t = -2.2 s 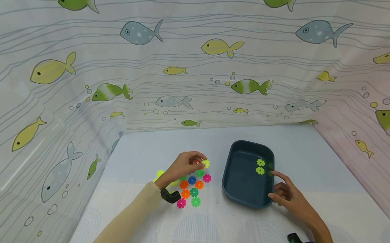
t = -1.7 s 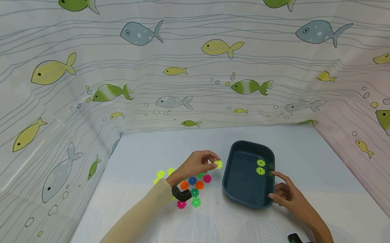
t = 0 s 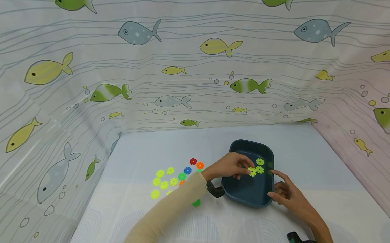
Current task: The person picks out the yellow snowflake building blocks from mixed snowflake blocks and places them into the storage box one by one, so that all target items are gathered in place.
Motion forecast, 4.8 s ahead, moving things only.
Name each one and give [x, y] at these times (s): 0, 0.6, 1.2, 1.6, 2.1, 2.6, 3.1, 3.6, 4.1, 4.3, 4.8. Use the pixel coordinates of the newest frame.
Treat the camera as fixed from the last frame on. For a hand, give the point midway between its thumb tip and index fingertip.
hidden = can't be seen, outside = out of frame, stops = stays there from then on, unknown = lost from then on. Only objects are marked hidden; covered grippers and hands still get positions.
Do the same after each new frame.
yellow snowflake block: [252, 171] [260, 175] stops
left hand: [249, 171] [257, 175] [257, 179] [257, 178] [257, 178] [256, 174] [243, 164] [221, 163] [199, 166] [190, 166] [172, 169]

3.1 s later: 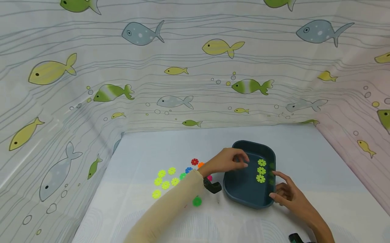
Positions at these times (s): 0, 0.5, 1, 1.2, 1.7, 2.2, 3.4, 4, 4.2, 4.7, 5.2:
yellow snowflake block: [161, 173] [161, 173] [161, 173] [161, 173] [161, 173] [161, 173] [162, 174] [165, 171] [167, 170] [171, 168] [176, 168]
left hand: [244, 165] [222, 164] [201, 166] [192, 166] [174, 169] [163, 173] [157, 173] [161, 171] [162, 170] [167, 169] [173, 169]

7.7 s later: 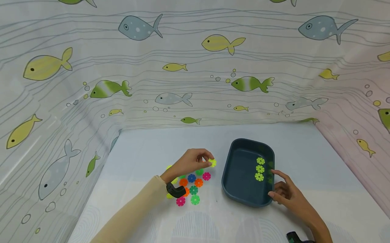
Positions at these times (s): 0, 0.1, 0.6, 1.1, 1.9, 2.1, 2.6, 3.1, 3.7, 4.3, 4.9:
yellow snowflake block: [212, 163] [214, 162] [223, 163] [232, 166] [244, 172] [247, 173] [254, 176] [258, 180] [260, 184] stops
left hand: [209, 163] [210, 163] [219, 162] [228, 165] [241, 172] [244, 173] [251, 176] [255, 180] [257, 184] [256, 185] [255, 181]

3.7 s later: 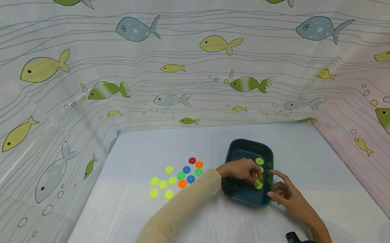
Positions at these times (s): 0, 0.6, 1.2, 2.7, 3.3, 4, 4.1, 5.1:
left hand: [256, 185] [255, 186] [254, 181] [211, 170] [185, 172] [161, 176] [158, 177] [150, 183]

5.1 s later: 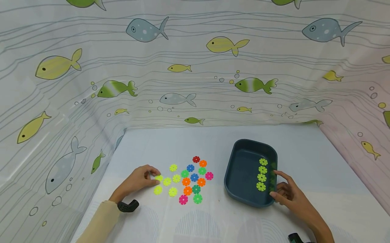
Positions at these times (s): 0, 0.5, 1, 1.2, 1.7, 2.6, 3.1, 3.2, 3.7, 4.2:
yellow snowflake block: [158, 179] [158, 178] [160, 175] [161, 174] [167, 172] [176, 170] [182, 168] [184, 168] [190, 168] [197, 167]
left hand: [155, 180] [154, 177] [155, 175] [157, 174] [163, 172] [172, 171] [179, 170] [180, 170] [186, 169] [194, 169]

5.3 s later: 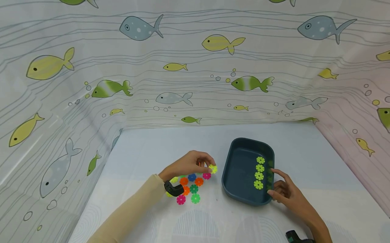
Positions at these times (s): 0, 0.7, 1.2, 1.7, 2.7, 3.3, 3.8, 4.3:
yellow snowflake block: [213, 169] [226, 172] [235, 175] [244, 178] [259, 187] [260, 192] [258, 194] [256, 193]
left hand: [209, 169] [222, 173] [231, 174] [240, 178] [256, 188] [258, 191] [256, 193] [253, 187]

